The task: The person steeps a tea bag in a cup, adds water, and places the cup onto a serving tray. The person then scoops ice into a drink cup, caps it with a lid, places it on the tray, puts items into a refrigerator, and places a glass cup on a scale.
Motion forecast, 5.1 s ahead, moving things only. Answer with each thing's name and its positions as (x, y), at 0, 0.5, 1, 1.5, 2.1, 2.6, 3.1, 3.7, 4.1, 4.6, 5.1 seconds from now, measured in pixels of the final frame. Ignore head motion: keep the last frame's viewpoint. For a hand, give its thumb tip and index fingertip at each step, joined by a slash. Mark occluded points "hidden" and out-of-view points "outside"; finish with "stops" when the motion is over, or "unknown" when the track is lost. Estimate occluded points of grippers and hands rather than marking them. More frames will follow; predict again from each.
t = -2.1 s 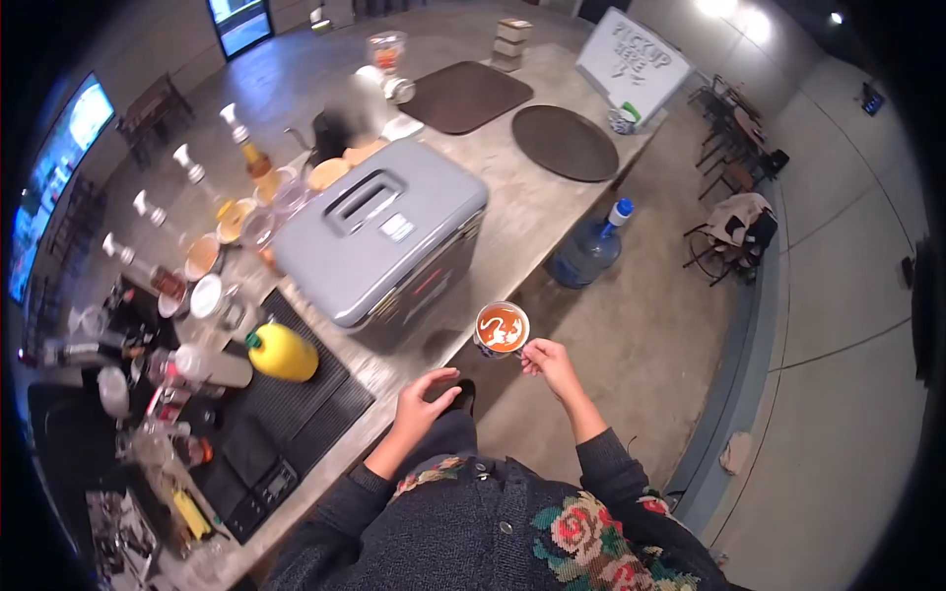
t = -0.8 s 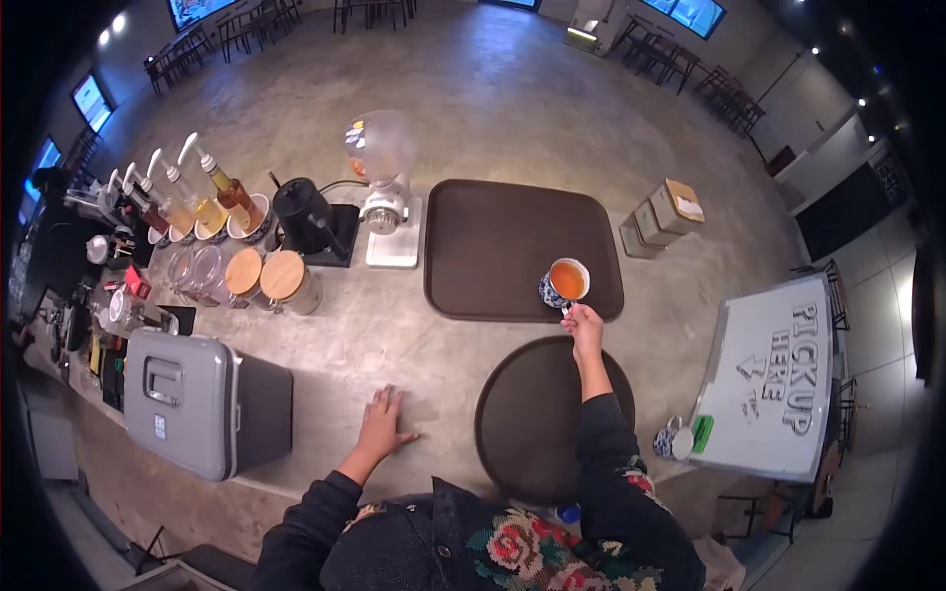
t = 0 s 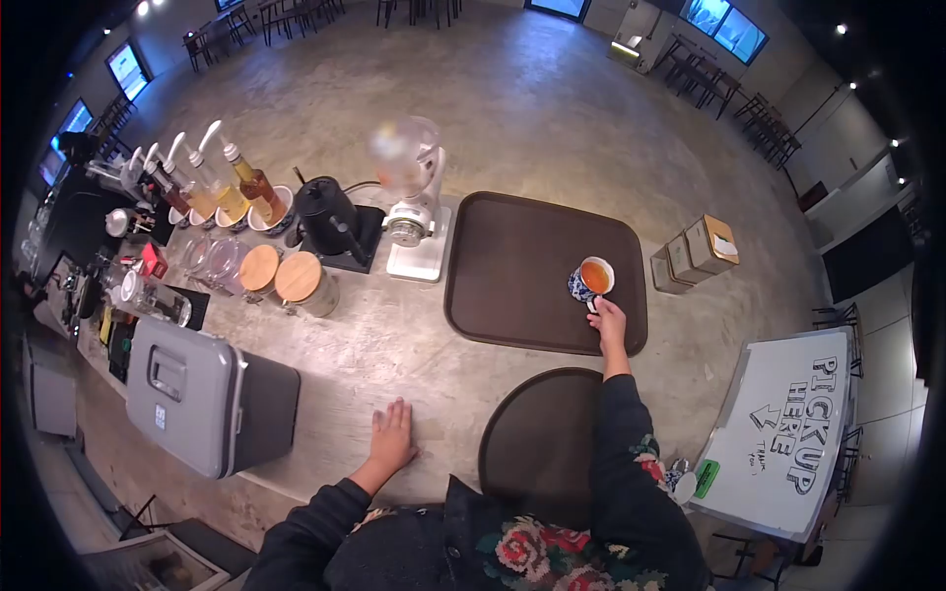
blue and white patterned teacup: (591, 279) (566, 271) stops
clear plastic drink cup: hidden hidden (103, 324) (103, 324) (108, 316) (91, 335) (75, 389) (79, 389) (84, 381) (90, 373) (99, 369)
gray cooler lid: (180, 396) (180, 396) (180, 396) (180, 396) (180, 396) (171, 388) (163, 258) (171, 260) stops
white plastic ice scoop: hidden hidden hidden hidden hidden hidden (101, 400) (145, 413) (150, 406) (172, 398) (183, 408)
left hand: (414, 451)/(404, 405) (311, 510)/(314, 502) (157, 527)/(158, 522) (107, 399)/(98, 388) (114, 317)/(105, 315) (97, 345)/(90, 326) (84, 413)/(79, 365) (92, 418)/(82, 367) (97, 410)/(86, 360) (100, 402)/(94, 354) (110, 399)/(102, 347)
right hand: (595, 300)/(595, 300) (332, 414)/(327, 396) (152, 459)/(115, 411) (150, 452)/(125, 382) (132, 442)/(121, 380) (130, 442)/(123, 378) (103, 243)/(102, 222) (167, 405)/(181, 414) (195, 415)/(197, 410) (214, 405)/(218, 406) (227, 414)/(231, 414)

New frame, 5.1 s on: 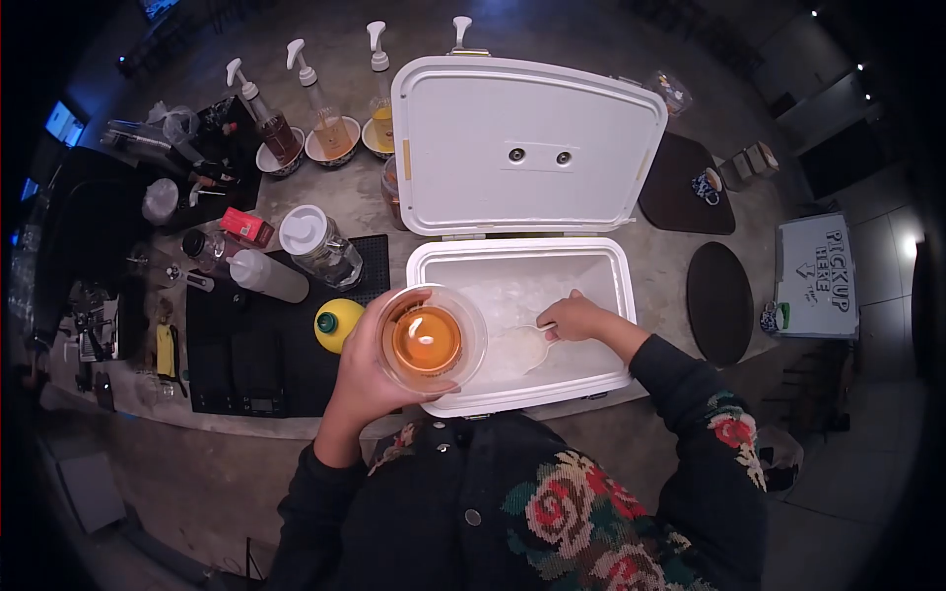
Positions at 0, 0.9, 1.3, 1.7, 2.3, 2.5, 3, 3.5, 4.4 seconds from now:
clear plastic drink cup: (430, 338) (490, 284) (520, 301) (515, 299) (492, 294) (475, 290) (477, 290) (499, 295) (508, 307)
white plastic ice scoop: (517, 349) (602, 297) (589, 272) (618, 288) (609, 299) (543, 348) (511, 352) (611, 282) (613, 276)
left hand: (452, 388)/(413, 294) (505, 327)/(473, 237) (536, 334)/(512, 254) (530, 331)/(505, 254) (512, 332)/(478, 256) (495, 328)/(455, 251) (499, 330)/(463, 252) (520, 335)/(490, 253) (527, 353)/(505, 269)
right hand: (548, 337)/(554, 333) (635, 275)/(635, 275) (622, 229)/(618, 230) (631, 234)/(632, 232) (650, 246)/(646, 249) (557, 321)/(560, 325) (541, 328)/(544, 329) (658, 266)/(652, 266) (664, 252)/(660, 251)

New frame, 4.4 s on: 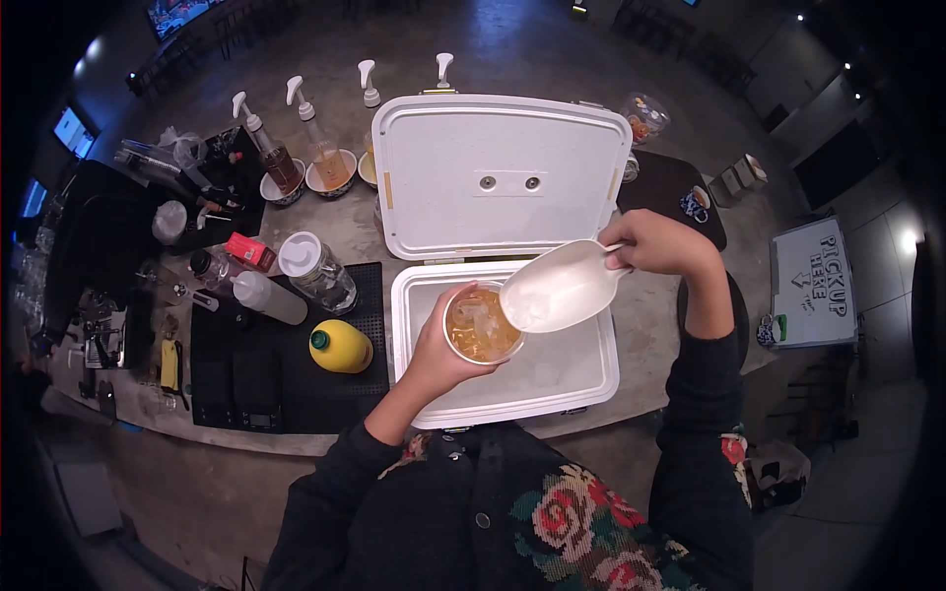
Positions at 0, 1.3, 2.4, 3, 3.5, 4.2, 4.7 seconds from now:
clear plastic drink cup: (482, 325) (306, 433) (327, 420) stops
gray cooler lid: (501, 177) (472, 329) (507, 327) stops
left hand: (498, 366)/(474, 289) (322, 457)/(274, 430) (192, 466)/(169, 436) (136, 393)/(137, 378) (166, 356)/(172, 344) (182, 368)/(189, 355) (185, 369)/(192, 355)
right hand: (626, 265)/(623, 265) (512, 429)/(454, 380) (157, 458)/(148, 454) (118, 209)/(124, 203) (185, 162)/(190, 159) (195, 184)/(199, 180) (193, 182)/(197, 177)

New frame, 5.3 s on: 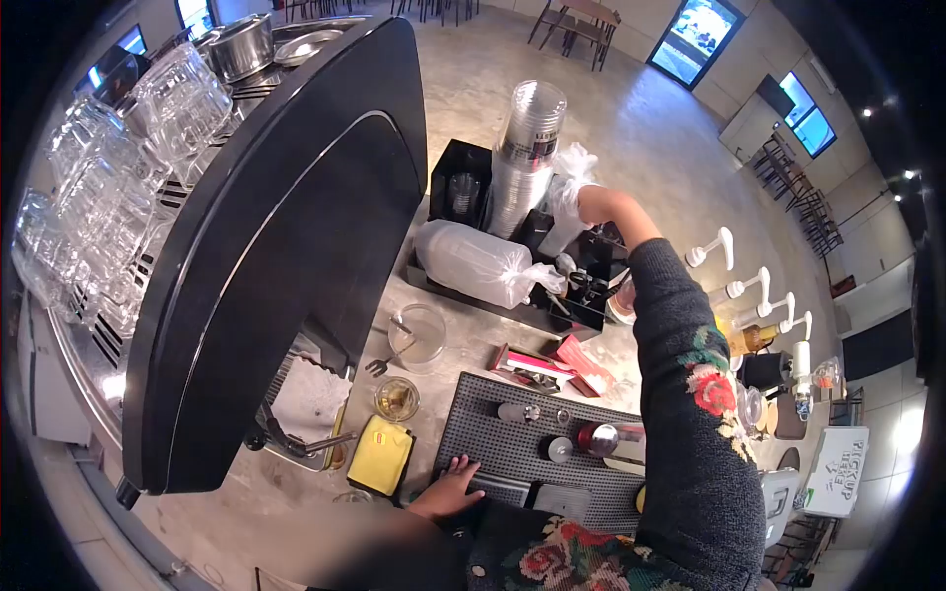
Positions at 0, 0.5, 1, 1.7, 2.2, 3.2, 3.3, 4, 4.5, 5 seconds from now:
clear plastic drink cup: (637, 556) (637, 556) (637, 556) (637, 556) (649, 557) (679, 568) (680, 567) (677, 564) (675, 566) outside
clear plastic cup lid: hidden hidden outside (697, 590) (693, 588) (695, 576) (696, 576) (693, 572) (689, 574) outside
left hand: (480, 495)/(474, 465) (489, 498)/(484, 470) outside outside/(658, 563) (650, 579)/(660, 550) (679, 570)/(680, 562) (684, 570)/(684, 566) (682, 562)/(682, 559) (686, 572)/(682, 565) outside
right hand: (569, 223)/(570, 223) (647, 229)/(650, 236) outside/(716, 590) outside/(706, 579) outside/(702, 581) (679, 577)/(704, 565) (678, 576)/(704, 564) (681, 574)/(705, 563) (669, 585)/(687, 569) outside

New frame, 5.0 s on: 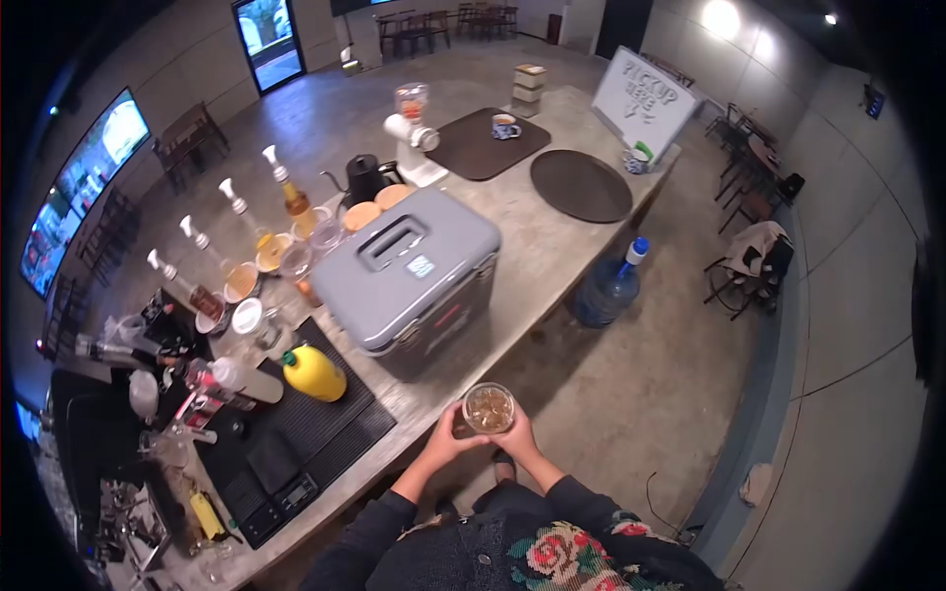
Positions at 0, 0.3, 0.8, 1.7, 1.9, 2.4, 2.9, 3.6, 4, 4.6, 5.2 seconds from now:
blue and white patterned teacup: (504, 127) (504, 127) (504, 127) (494, 139) (492, 145) (479, 146) stops
clear plastic drink cup: (486, 411) (584, 350) (596, 229) (485, 142) (479, 142) (464, 146) stops
clear plastic cup lid: (488, 408) (588, 345) (599, 223) (486, 138) (479, 138) (467, 136) stops
left hand: (478, 430)/(465, 399) (586, 376)/(570, 339) (603, 246)/(583, 227) (497, 147)/(478, 143) (489, 145)/(471, 142) (491, 152)/(463, 154) (524, 194)/(502, 193) (609, 497)/(591, 524) outside outside outside
right hand: (477, 432)/(494, 395) (585, 374)/(592, 343) (606, 250)/(603, 228) (516, 141)/(515, 138) (508, 142)/(508, 141) (513, 139)/(512, 138) (530, 170)/(523, 168) (596, 463)/(580, 473) (453, 369)/(459, 392) (415, 571)/(414, 580) outside

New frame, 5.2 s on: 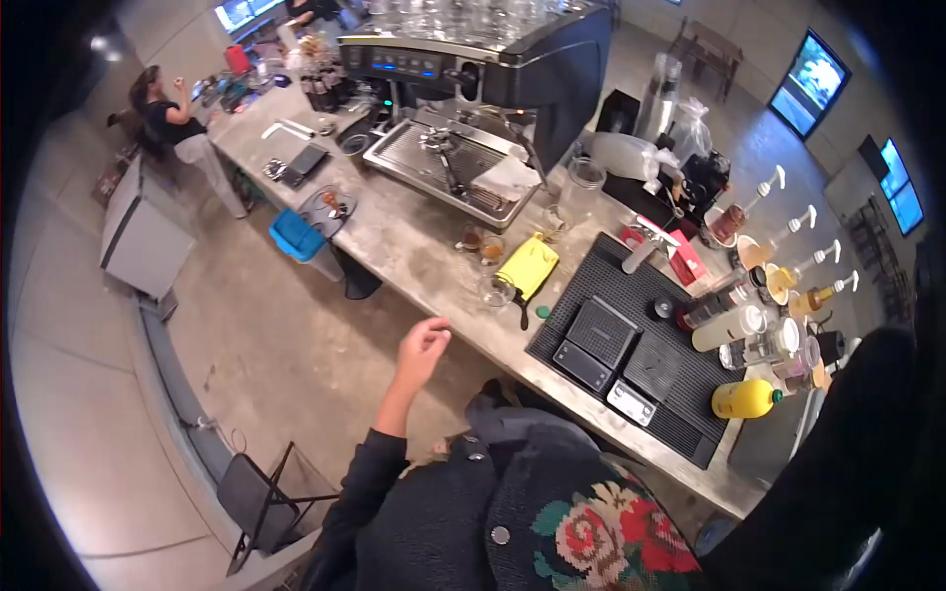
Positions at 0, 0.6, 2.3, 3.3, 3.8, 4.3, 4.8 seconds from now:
small green bottle cap: (542, 312) (542, 312) (542, 312) (681, 375) (791, 402) (784, 401) hidden
left hand: (444, 339)/(444, 325) (485, 274)/(492, 265) (553, 132)/(590, 65) (745, 393)/(766, 416) (763, 426)/(776, 395) (768, 423)/(778, 389) (762, 419)/(775, 387)
right hand: (607, 504)/(607, 511) (561, 472)/(547, 488) (607, 271)/(599, 253) (677, 380)/(690, 368) (795, 413)/(797, 399) (785, 407)/(785, 402) (779, 402)/(782, 397)

